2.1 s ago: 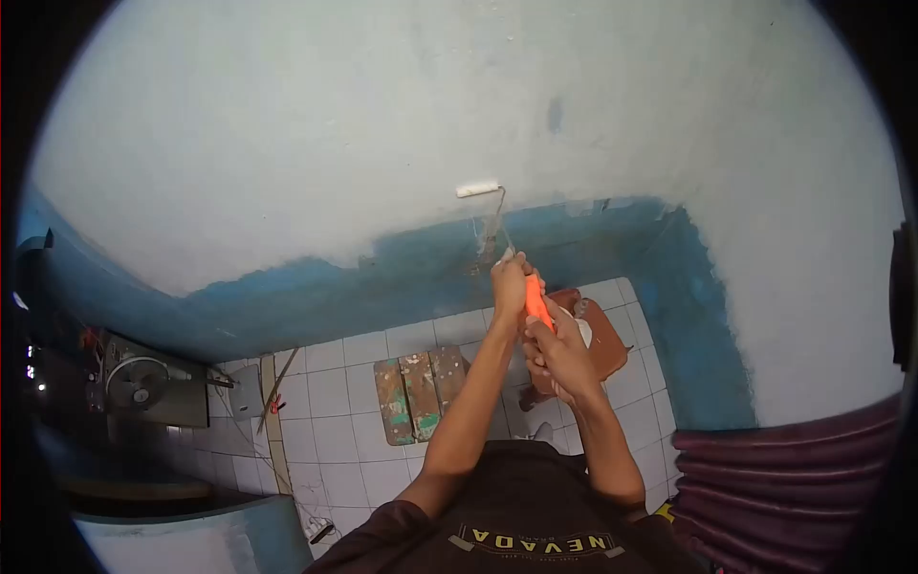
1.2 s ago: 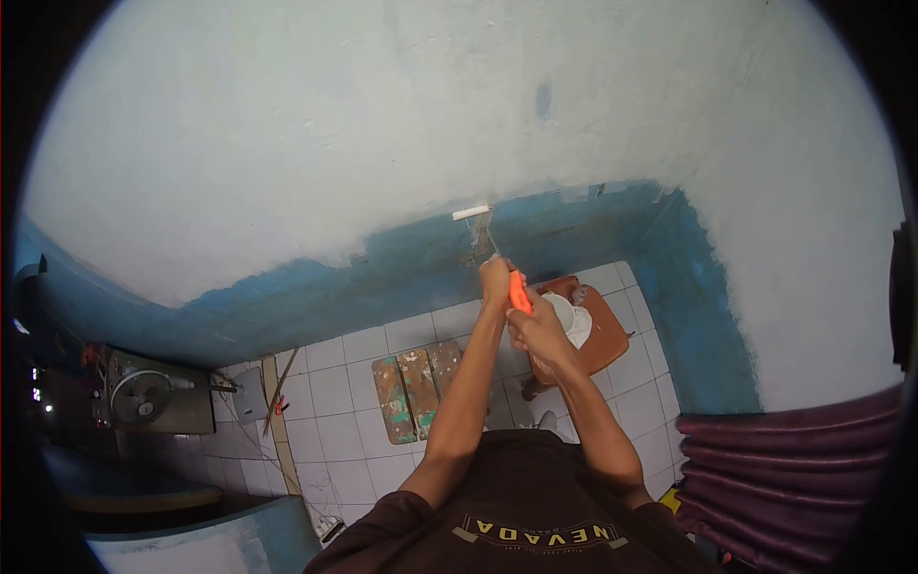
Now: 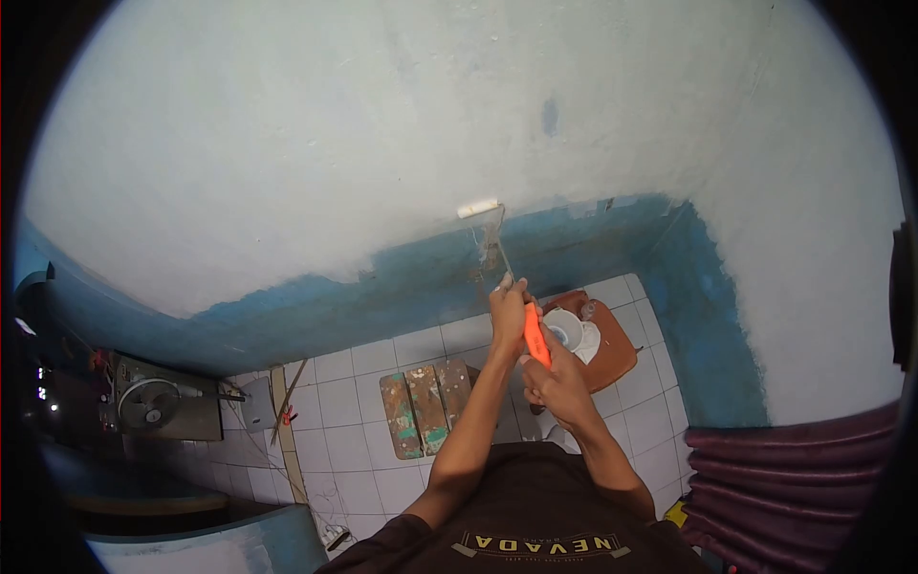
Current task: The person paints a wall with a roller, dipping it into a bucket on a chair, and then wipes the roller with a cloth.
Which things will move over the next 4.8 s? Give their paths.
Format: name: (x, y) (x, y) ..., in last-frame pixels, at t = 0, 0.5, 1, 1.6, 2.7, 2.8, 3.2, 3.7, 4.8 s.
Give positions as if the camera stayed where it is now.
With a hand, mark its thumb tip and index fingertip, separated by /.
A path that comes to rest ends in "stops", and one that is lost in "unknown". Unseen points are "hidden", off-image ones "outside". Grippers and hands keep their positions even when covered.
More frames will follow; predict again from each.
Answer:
paint roller with orange handle: (508, 265) (504, 273) (502, 280) (522, 289) (420, 216) (408, 205) (396, 209) (375, 146) (417, 209)
left hand: (523, 283)/(523, 289) (521, 290)/(523, 296) (519, 299)/(520, 294) (543, 315)/(549, 322) (450, 311)/(463, 319) (425, 302)/(439, 314) (398, 287)/(412, 306) (376, 230)/(398, 256) (429, 286)/(442, 305)
right hand: (523, 362)/(526, 321) (521, 366)/(530, 325) (518, 362)/(529, 329) (570, 399)/(570, 374) (462, 379)/(474, 368) (438, 373)/(447, 359) (413, 363)/(424, 354) (398, 324)/(412, 312) (435, 355)/(448, 342)

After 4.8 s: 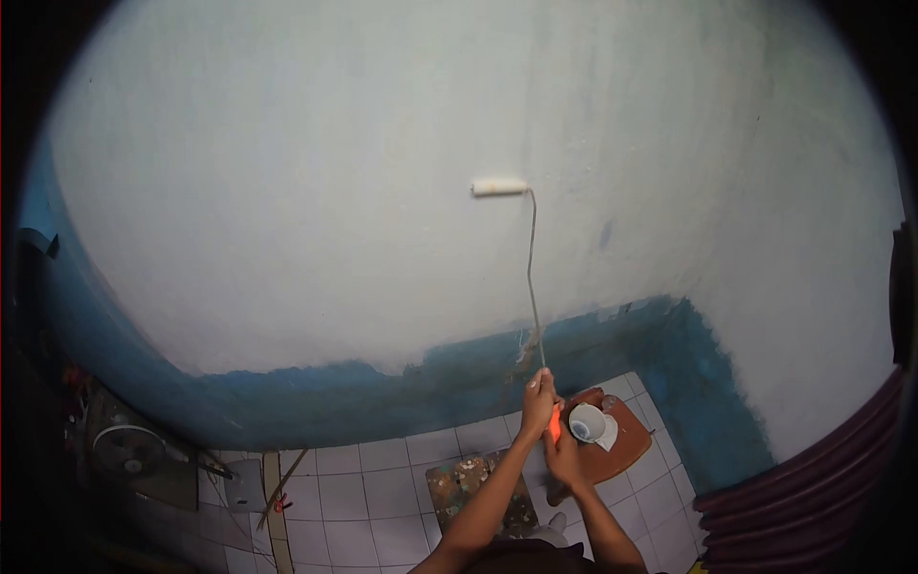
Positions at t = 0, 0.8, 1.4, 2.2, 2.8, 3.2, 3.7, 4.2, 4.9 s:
paint roller with orange handle: (534, 303) (553, 253) (548, 345) (537, 340) (537, 321) (535, 325) (524, 311) (526, 318) (512, 246)
left hand: (547, 367)/(553, 384) (562, 310)/(570, 335) (565, 391)/(572, 408) (553, 387)/(561, 405) (553, 370)/(558, 390) (555, 385)/(564, 390) (552, 379)/(558, 375) (548, 381)/(556, 386) (526, 316)/(533, 327)
right hand: (545, 428)/(549, 418) (565, 384)/(564, 382) (568, 446)/(570, 446) (570, 441)/(560, 464) (568, 430)/(558, 454) (567, 446)/(563, 449) (557, 447)/(562, 435) (556, 440)/(559, 433) (529, 392)/(528, 396)

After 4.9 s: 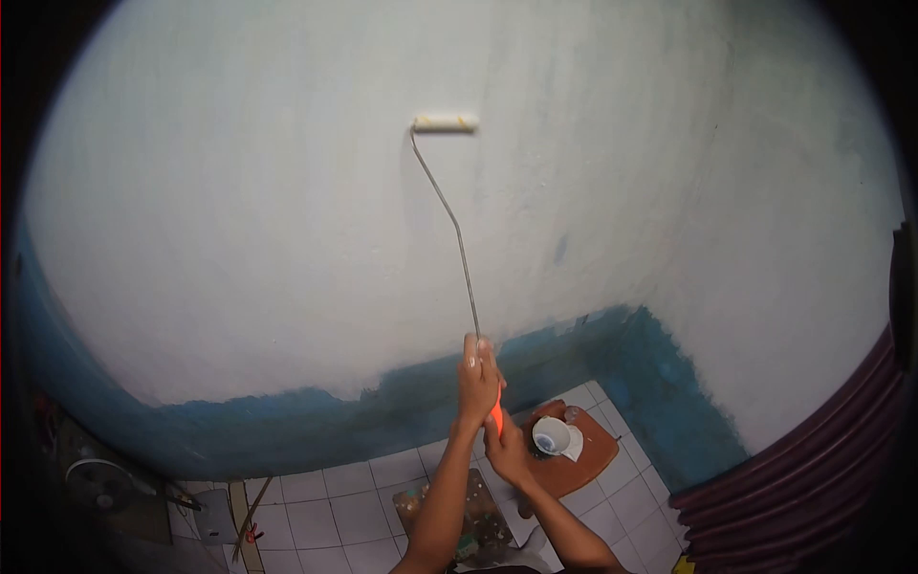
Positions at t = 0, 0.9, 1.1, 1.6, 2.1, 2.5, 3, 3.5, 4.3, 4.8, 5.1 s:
paint roller with orange handle: (465, 268) (471, 278) (460, 317) (467, 304) (465, 371) (470, 364) (473, 370) (492, 276) (495, 281) (484, 335) (491, 304)
left hand: (483, 341)/(490, 351) (487, 346)/(494, 357) (478, 387)/(482, 395) (483, 367)/(489, 366) (484, 425)/(486, 426) (490, 418)/(494, 420) (493, 420)/(499, 429) (515, 333)/(527, 349) (517, 334)/(537, 351) (505, 381)/(521, 398) (511, 354)/(525, 372)
right hand: (491, 417)/(489, 420) (492, 424)/(488, 420) (481, 453)/(479, 446) (486, 437)/(486, 430) (490, 478)/(490, 476) (496, 473)/(496, 475) (502, 475)/(502, 476) (547, 418)/(525, 414) (542, 415)/(527, 441) (526, 446)/(517, 468) (537, 426)/(527, 455)

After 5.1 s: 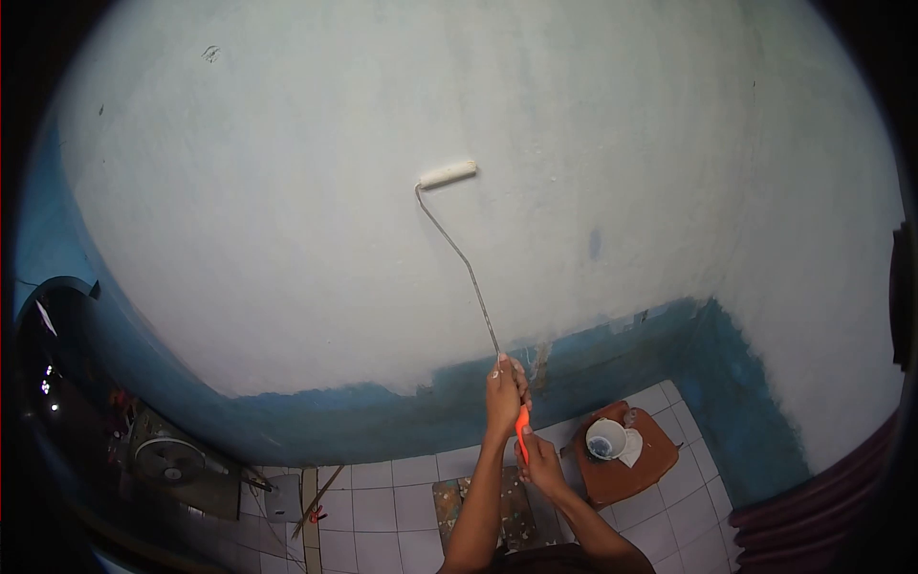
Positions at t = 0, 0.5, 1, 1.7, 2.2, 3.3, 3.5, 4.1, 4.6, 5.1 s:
paint roller with orange handle: (483, 307) (494, 350) (494, 349) (484, 326) (479, 299) (487, 327) (497, 368) (494, 342) (499, 362) (500, 346)
left hand: (499, 355)/(520, 374) (509, 395)/(528, 412) (508, 398)/(529, 415) (494, 383)/(515, 404) (487, 361)/(512, 384) (492, 387)/(517, 406) (501, 421)/(521, 439) (501, 399)/(525, 418) (501, 414)/(524, 434) (511, 402)/(533, 421)
right hand: (528, 429)/(518, 456) (533, 457)/(527, 480) (529, 454)/(526, 475) (516, 438)/(511, 464) (512, 418)/(503, 448) (513, 440)/(504, 466) (519, 468)/(514, 492) (519, 449)/(511, 477) (515, 464)/(508, 488) (526, 453)/(519, 478)

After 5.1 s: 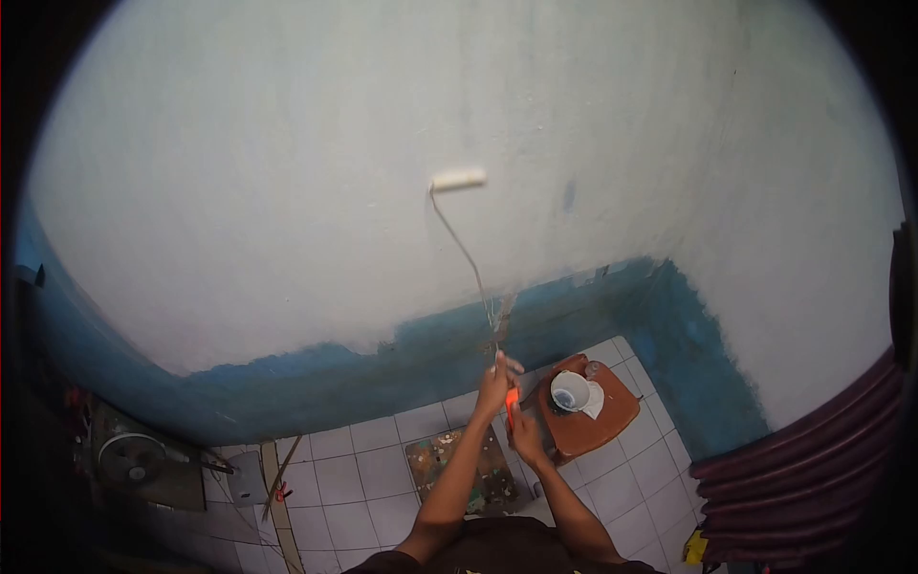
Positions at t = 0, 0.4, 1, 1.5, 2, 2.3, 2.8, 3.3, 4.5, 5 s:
paint roller with orange handle: (482, 294) (490, 322) (507, 297) (505, 306) (500, 300) (498, 289) (494, 262) (501, 228) outside outside
left hand: (499, 352)/(520, 372) (515, 372)/(525, 379) (530, 354)/(544, 363) (525, 362)/(534, 376) (524, 359)/(532, 373) (518, 348)/(528, 363) (512, 329)/(530, 340) (518, 299)/(543, 314) (560, 26)/(594, 65) (552, 22)/(577, 58)
right hand: (516, 405)/(509, 432) (532, 430)/(539, 430) (546, 421)/(552, 418) (537, 427)/(537, 425) (536, 419)/(537, 419) (533, 412)/(533, 404) (524, 400)/(522, 397) (533, 386)/(532, 384) (598, 146)/(605, 119) (572, 135)/(586, 104)

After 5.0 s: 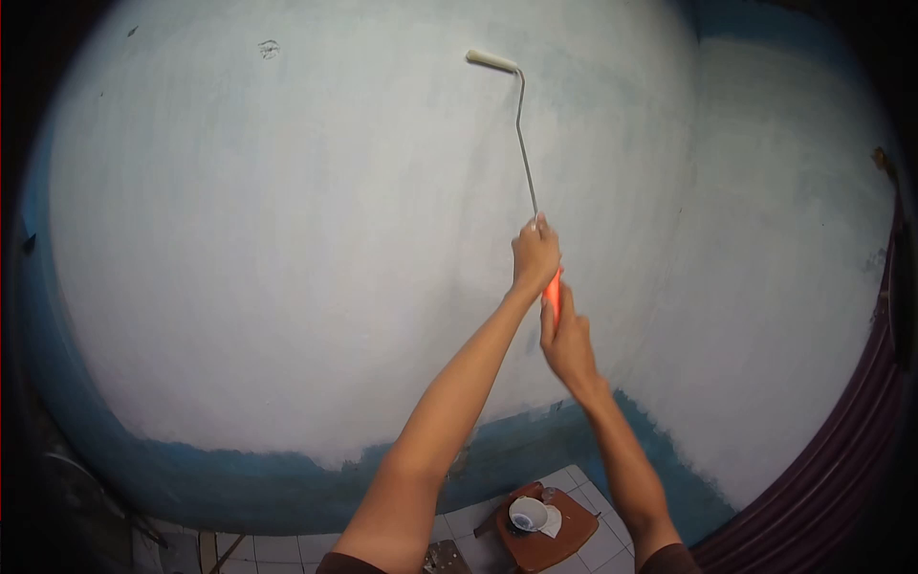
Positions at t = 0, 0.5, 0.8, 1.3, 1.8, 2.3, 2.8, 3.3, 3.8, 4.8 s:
paint roller with orange handle: (529, 181) (485, 359) (480, 429) (491, 452) (503, 454) (500, 451) (487, 462) (478, 464) (469, 466) (480, 463)
left hand: (542, 212)/(555, 239) (498, 411)/(503, 422) (497, 473)/(505, 483) (508, 482)/(511, 479) (516, 471)/(516, 463) (511, 466)/(517, 463) (493, 470)/(498, 468) (485, 467)/(490, 465) (478, 470)/(484, 467) (490, 469)/(493, 468)
right hand: (547, 303)/(558, 279) (499, 472)/(510, 449) (505, 528)/(511, 506) (532, 538)/(532, 527) (554, 516)/(539, 513) (550, 509)/(536, 504) (534, 501)/(523, 498) (517, 500)/(507, 499) (500, 503)/(493, 496) (515, 513)/(506, 495)

